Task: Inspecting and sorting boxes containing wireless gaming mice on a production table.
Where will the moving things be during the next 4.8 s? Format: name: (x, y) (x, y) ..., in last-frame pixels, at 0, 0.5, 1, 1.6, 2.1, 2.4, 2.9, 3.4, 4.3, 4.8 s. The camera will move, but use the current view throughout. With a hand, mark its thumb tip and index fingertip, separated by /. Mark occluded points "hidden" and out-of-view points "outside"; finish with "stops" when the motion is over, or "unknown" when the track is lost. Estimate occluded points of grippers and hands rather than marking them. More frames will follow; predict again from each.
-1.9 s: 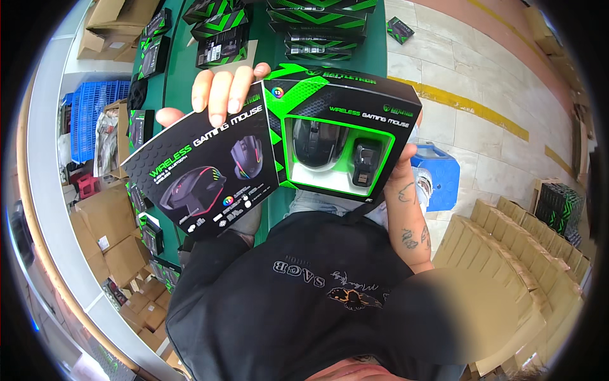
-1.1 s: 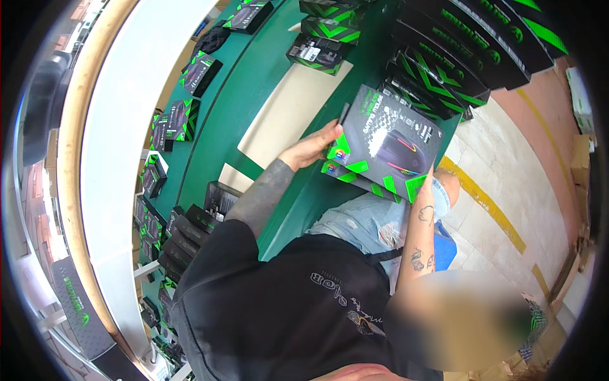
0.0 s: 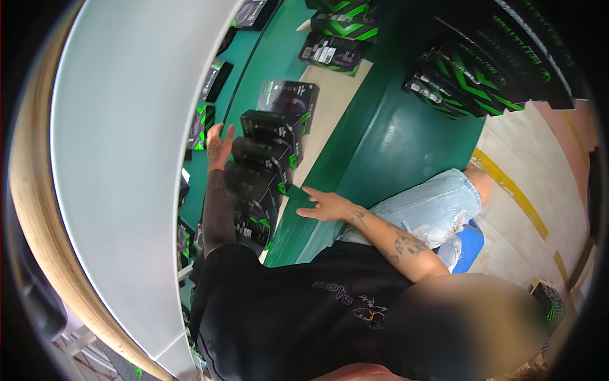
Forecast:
black and green mouse box: (333, 53) (327, 54) (344, 98) (429, 206) (441, 217) (452, 223) (393, 148) (387, 150) (434, 123) (434, 123)
black and green mouse box: hidden (338, 48) (338, 48) (338, 48) (338, 48) (338, 48) (338, 48) (330, 53) (441, 183) (438, 190)
left hand: (231, 125)/(225, 123) (317, 48)/(318, 58) (326, 114)/(329, 106) (425, 162)/(430, 148) (409, 119)/(423, 148) (413, 146)/(423, 159) (347, 132)/(344, 128) (323, 49)/(323, 53) (391, 151)/(410, 152) (444, 151)/(447, 142)
right hand: (302, 213)/(309, 186) (389, 170)/(391, 162) (414, 162)/(401, 155) (456, 175)/(446, 168) (480, 181)/(455, 174) (479, 188)/(458, 182) (404, 159)/(418, 134) (392, 176)/(404, 141) (473, 182)/(442, 160) (461, 187)/(436, 166)

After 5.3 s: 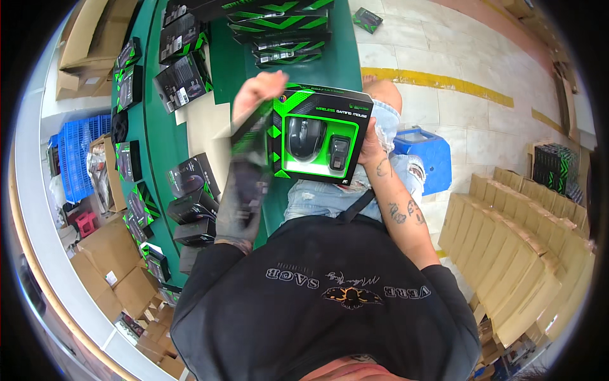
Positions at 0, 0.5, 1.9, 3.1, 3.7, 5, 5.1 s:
black and green mouse box: (320, 135) (274, 132) (260, 98) (260, 98) hidden hidden hidden
black and green mouse box: (184, 82) (184, 82) (296, 90) (322, 122) (277, 126) (254, 89) (254, 89)
black and green mouse box: hidden hidden (158, 76) (158, 76) (176, 78) (253, 164) (285, 154)
left hand: (267, 93)/(280, 89) (246, 134)/(234, 127) (293, 142)/(264, 126) (336, 69)/(351, 76) (169, 88)/(182, 85) (226, 123)/(215, 109) (232, 117)/(246, 94)
right hand: (376, 117)/(337, 112) (306, 116)/(321, 95) (308, 143)/(306, 105) (366, 90)/(358, 88) (297, 95)/(284, 85) (330, 100)/(287, 96) (326, 115)/(310, 104)

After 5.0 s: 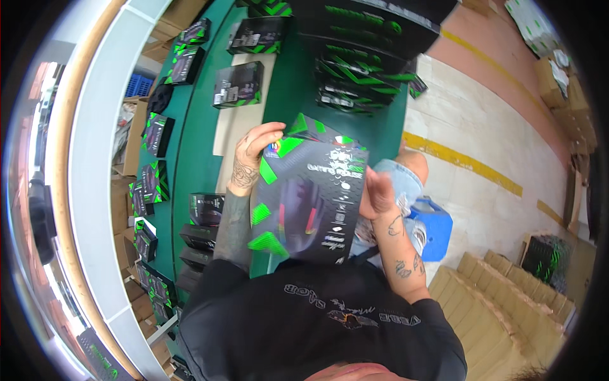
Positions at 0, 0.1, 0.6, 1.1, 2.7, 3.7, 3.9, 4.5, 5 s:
black and green mouse box: (307, 198) (333, 197) (365, 190) (332, 185) (320, 161) hidden hidden hidden hidden
black and green mouse box: (238, 85) (238, 85) (238, 85) (238, 85) (223, 87) (360, 185) (359, 185) (311, 151) (325, 165)
black and green mouse box: (259, 35) (259, 35) (259, 35) (259, 35) (259, 35) (259, 35) (259, 35) (259, 35) (247, 62)
left hand: (278, 146)/(276, 132) (287, 144)/(310, 130) (326, 128)/(349, 133) (328, 141)/(322, 119) (218, 115)/(220, 109) (252, 117)/(293, 132) (232, 125)/(274, 140) (244, 118)/(243, 118) (252, 71)/(260, 75)
right hand: (380, 164)/(341, 144) (368, 172)/(355, 156) (412, 157)/(394, 141) (395, 140)/(369, 129) (367, 162)/(386, 137) (411, 192)/(397, 154) unknown

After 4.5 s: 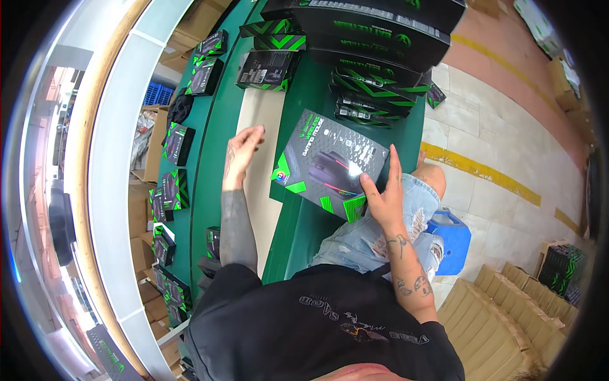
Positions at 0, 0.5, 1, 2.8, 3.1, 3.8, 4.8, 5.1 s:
black and green mouse box: (330, 164) (344, 177) (381, 162) hidden hidden hidden hidden hidden
black and green mouse box: (266, 70) (266, 74) (300, 160) (348, 163) (305, 172) (237, 145) stops
black and green mouse box: hidden hidden hidden hidden hidden (246, 267) (232, 273) (213, 284)
left hand: (264, 130)/(263, 129) (272, 82)/(280, 86) (271, 127)/(255, 117) (261, 134)/(280, 138) (225, 133)/(242, 136) (219, 212)/(204, 198) (231, 278)/(235, 280) (199, 280)/(198, 286)
right hand: (367, 177)/(397, 148) (382, 183)/(404, 152) (399, 183)/(361, 160) (394, 165)/(377, 161) (334, 154)/(327, 144) (259, 249)/(274, 237) (315, 215)/(319, 212) (320, 205)/(322, 204)

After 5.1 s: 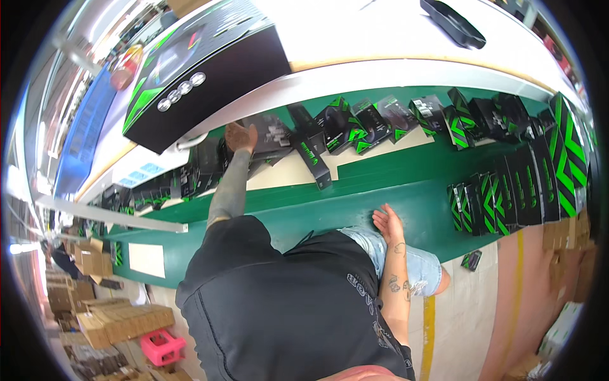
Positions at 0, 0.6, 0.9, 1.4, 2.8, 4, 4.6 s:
black and green mouse box: (395, 116) (395, 116) (395, 116) (391, 122) (376, 132) stops
black and green mouse box: (267, 136) (271, 123) (271, 123) hidden hidden hidden hidden
black and green mouse box: (310, 148) (304, 130) (308, 129) hidden hidden hidden hidden
black and green mouse box: (428, 114) (428, 114) (428, 114) (428, 114) (408, 118) (428, 233) (427, 204)
left hand: (260, 122)/(247, 123) (297, 167)/(302, 157) (330, 174)/(327, 166) (402, 139)/(394, 123) (395, 117)/(392, 109) (450, 165)/(447, 188) (439, 192)/(454, 175)
right hand: (389, 205)/(383, 206) (390, 203)/(384, 204) (389, 205)/(383, 205) (393, 204)/(388, 204) (399, 207)/(394, 207) (458, 251)/(452, 236) (456, 224)/(446, 227)

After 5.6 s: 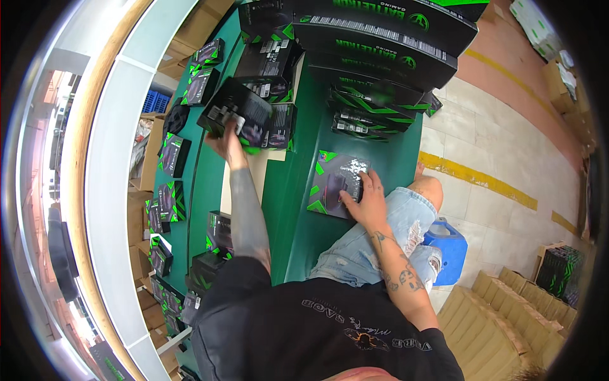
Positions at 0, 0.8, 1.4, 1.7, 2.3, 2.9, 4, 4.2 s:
black and green mouse box: (339, 185) (344, 179) (350, 173) (350, 173) (350, 173) (350, 173) hidden hidden
black and green mouse box: (236, 112) (345, 201) (343, 238) (332, 241) (332, 209) (330, 172) hidden hidden
black and green mouse box: (276, 127) (276, 127) (276, 127) (276, 127) (276, 127) (261, 144) (356, 202) (355, 200)
left hand: (236, 118)/(223, 119) (361, 168)/(361, 159) (329, 207)/(355, 185) (316, 183)/(331, 182) (278, 173)/(301, 164) (252, 154)/(241, 158) (351, 179)/(346, 145) (350, 165)/(350, 148)
right hand: (342, 198)/(365, 174) (379, 181)/(355, 179) (352, 199)/(340, 204) (357, 190)/(343, 196) (378, 193)/(363, 171) (349, 190)/(369, 167) (403, 191)/(376, 181) (401, 190)/(373, 184)

